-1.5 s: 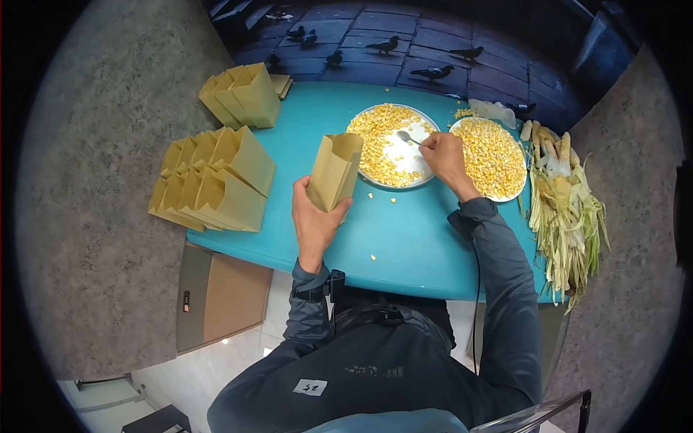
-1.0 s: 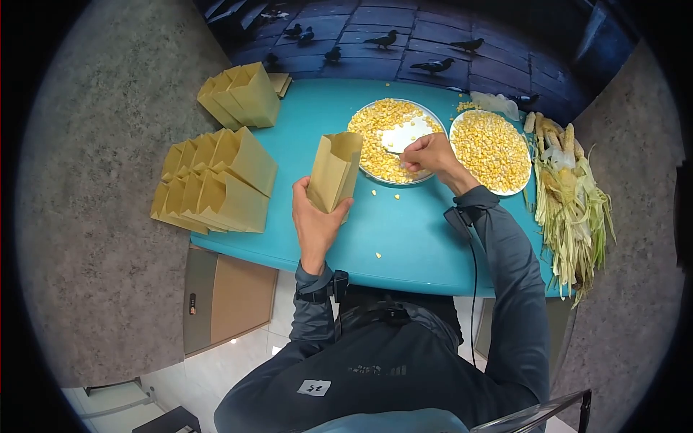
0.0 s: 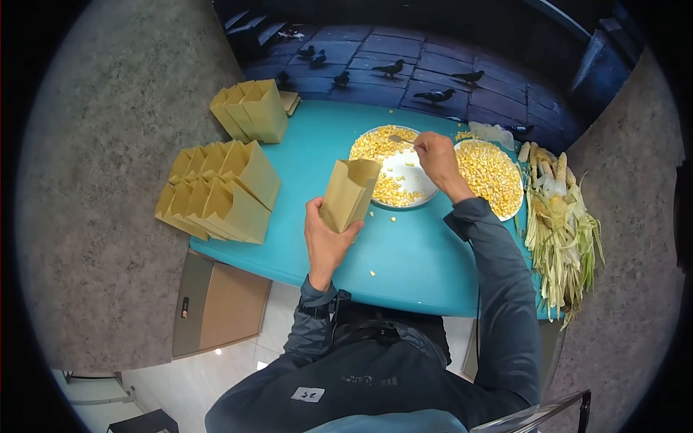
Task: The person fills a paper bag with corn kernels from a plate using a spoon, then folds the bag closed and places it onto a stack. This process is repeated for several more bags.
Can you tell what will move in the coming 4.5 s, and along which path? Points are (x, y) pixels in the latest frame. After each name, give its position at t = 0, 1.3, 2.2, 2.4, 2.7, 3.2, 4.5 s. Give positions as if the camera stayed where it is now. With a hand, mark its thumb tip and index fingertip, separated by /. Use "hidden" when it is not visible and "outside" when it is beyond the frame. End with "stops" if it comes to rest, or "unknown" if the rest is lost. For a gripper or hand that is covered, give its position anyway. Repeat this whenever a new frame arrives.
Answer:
metal spoon: (403, 141) (418, 148) (415, 156) (403, 166) (425, 163) (398, 180) (392, 169)
brown paper bag: (350, 195) (342, 198) (357, 192) (366, 191) (359, 193) (341, 196) (329, 198)
left hand: (361, 223)/(326, 200) (356, 226)/(322, 205) (365, 223)/(333, 198) (373, 221)/(341, 196) (368, 221)/(336, 198) (352, 224)/(319, 202) (343, 226)/(310, 206)
right hand: (419, 146)/(417, 145) (433, 158)/(431, 157) (429, 164)/(431, 162) (423, 175)/(425, 170) (441, 174)/(440, 173) (406, 185)/(409, 185) (403, 175)/(405, 176)

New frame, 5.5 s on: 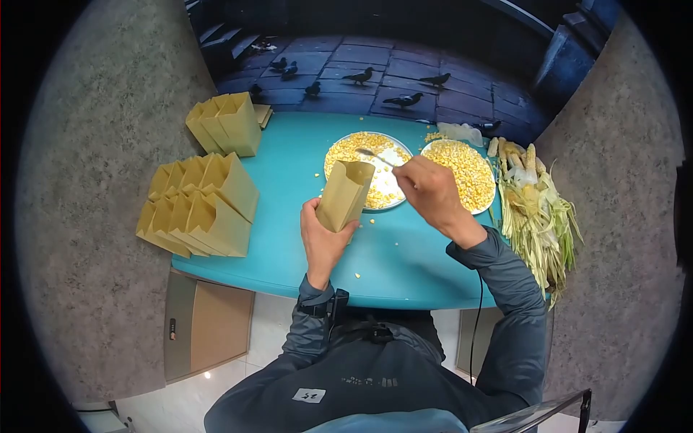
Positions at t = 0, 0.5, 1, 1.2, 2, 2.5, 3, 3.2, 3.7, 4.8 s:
metal spoon: (378, 158) (371, 179) (377, 162) (374, 161) (389, 183) stops
brown paper bag: (345, 195) (335, 197) (324, 199) (333, 197) (322, 202) (327, 215) (259, 211) (235, 227) (251, 213) (239, 223)
right hand: (400, 176)/(400, 175) (382, 186)/(384, 186) (388, 165)/(391, 165) (388, 168)/(391, 167) (399, 188)/(402, 188) (356, 240)/(347, 200) (274, 216)/(267, 204) (250, 235)/(233, 214) (261, 187)/(268, 180) (323, 257)/(323, 243)

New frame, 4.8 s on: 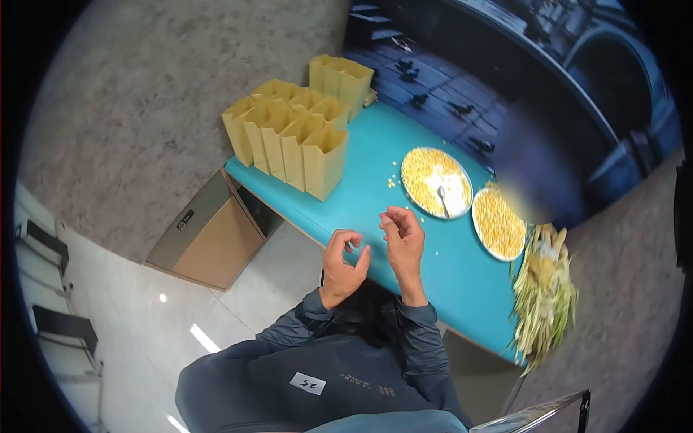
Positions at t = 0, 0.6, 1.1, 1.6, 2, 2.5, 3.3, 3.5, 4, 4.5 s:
metal spoon: (443, 200) (443, 200) (443, 200) (443, 200) (443, 200) (443, 200) (442, 201) (441, 201) (445, 197) (434, 159)
brown paper bag: (355, 88) (355, 88) (350, 91) (383, 107) (381, 207) (368, 210) (341, 196) (346, 199) (352, 199) (364, 197)
left hand: (365, 247)/(356, 239) (336, 234)/(332, 232) (331, 236)/(328, 235) (356, 219)/(346, 201) (386, 238)/(368, 183) (370, 250)/(362, 201) (362, 228)/(345, 190) (364, 228)/(348, 189) (362, 227)/(349, 184) unknown
right hand: (385, 217)/(389, 207) (333, 69)/(337, 63) (346, 75)/(347, 66) (398, 105)/(400, 97) (407, 235)/(412, 226) (399, 237)/(407, 224) (453, 213)/(459, 219) (448, 213)/(454, 220) (459, 204)/(461, 203) (453, 164)/(452, 162)

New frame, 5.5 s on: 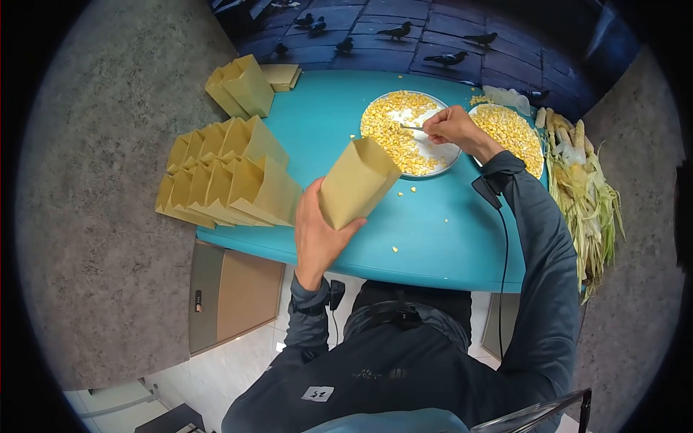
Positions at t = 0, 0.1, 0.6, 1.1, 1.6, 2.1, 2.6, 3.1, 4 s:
metal spoon: (409, 127) (412, 123) (416, 110) (412, 138) (425, 116) (441, 124) (410, 147) (422, 112) (413, 136)
brown paper bag: (357, 182) (360, 173) (373, 152) (356, 164) (368, 155) (372, 149) (353, 162) (369, 142) (350, 150)
left hand: (360, 219)/(324, 179) (361, 210)/(327, 171) (375, 191)/(342, 156) (362, 199)/(326, 169) (371, 195)/(338, 160) (380, 188)/(346, 157) (363, 198)/(326, 168) (371, 181)/(340, 147) (359, 185)/(322, 156)
right hand: (425, 129)/(425, 131) (429, 124)/(429, 126) (446, 121)/(442, 118) (426, 145)/(427, 146) (444, 121)/(443, 123) (459, 130)/(458, 131) (423, 152)/(423, 153) (442, 121)/(441, 122) (428, 139)/(426, 139)

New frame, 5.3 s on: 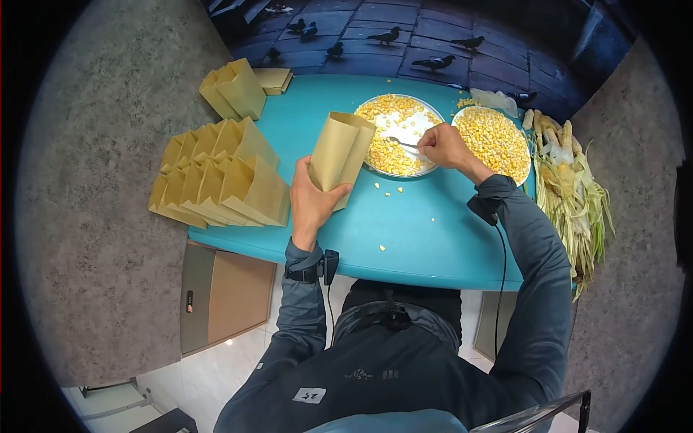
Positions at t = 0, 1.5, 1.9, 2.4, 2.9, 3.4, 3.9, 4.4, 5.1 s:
metal spoon: (403, 143) (398, 124) (402, 146) (415, 110) (431, 141) (401, 141) (412, 121) (403, 128) (397, 137)
brown paper bag: (340, 153) (341, 154) (338, 155) (360, 146) (363, 145) (344, 154) (373, 144) (344, 152) (347, 153)
left hand: (351, 186)/(314, 158) (351, 187)/(316, 160) (347, 189)/(312, 163) (365, 183)/(334, 153) (369, 179)/(336, 151) (354, 188)/(319, 160) (379, 181)/(346, 150) (356, 187)/(319, 159) (356, 188)/(319, 161)
right hand: (423, 149)/(421, 148) (418, 128)/(417, 126) (418, 148)/(417, 148) (432, 113)/(433, 114) (448, 141)/(446, 141) (416, 144)/(415, 145) (434, 125)/(432, 123) (421, 134)/(420, 134) (414, 143)/(413, 143)

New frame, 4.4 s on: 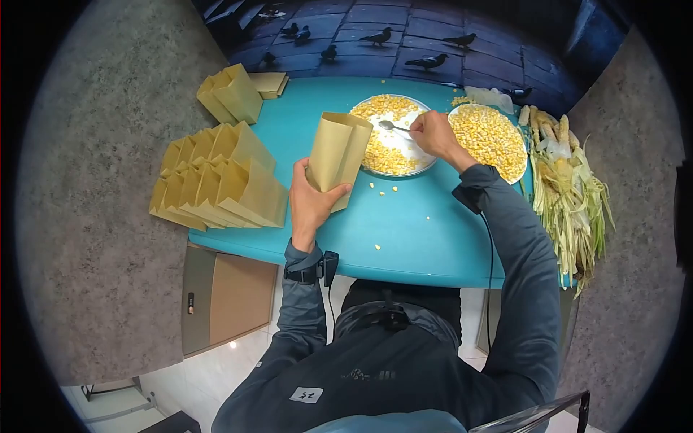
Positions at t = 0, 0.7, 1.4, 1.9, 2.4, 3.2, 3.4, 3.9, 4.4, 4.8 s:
metal spoon: (396, 128) (391, 137) (405, 101) (394, 150) (406, 119) (403, 126) (381, 127) (392, 145) (400, 106) (399, 129)
brown paper bag: (338, 153) (340, 154) (360, 142) (354, 147) (347, 151) (345, 155) (333, 159) (343, 156) (359, 147) (369, 151)
left hand: (349, 187)/(314, 161) (350, 188)/(313, 162) (368, 179)/(334, 150) unknown
right hand: (415, 133)/(414, 133) (408, 141)/(407, 142) (432, 113)/(429, 108) (410, 152)/(410, 154) (421, 122)/(420, 123) (422, 129)/(419, 130) (400, 133)/(399, 131) (407, 146)/(406, 146) (420, 110)/(420, 110) (415, 127)/(414, 128)

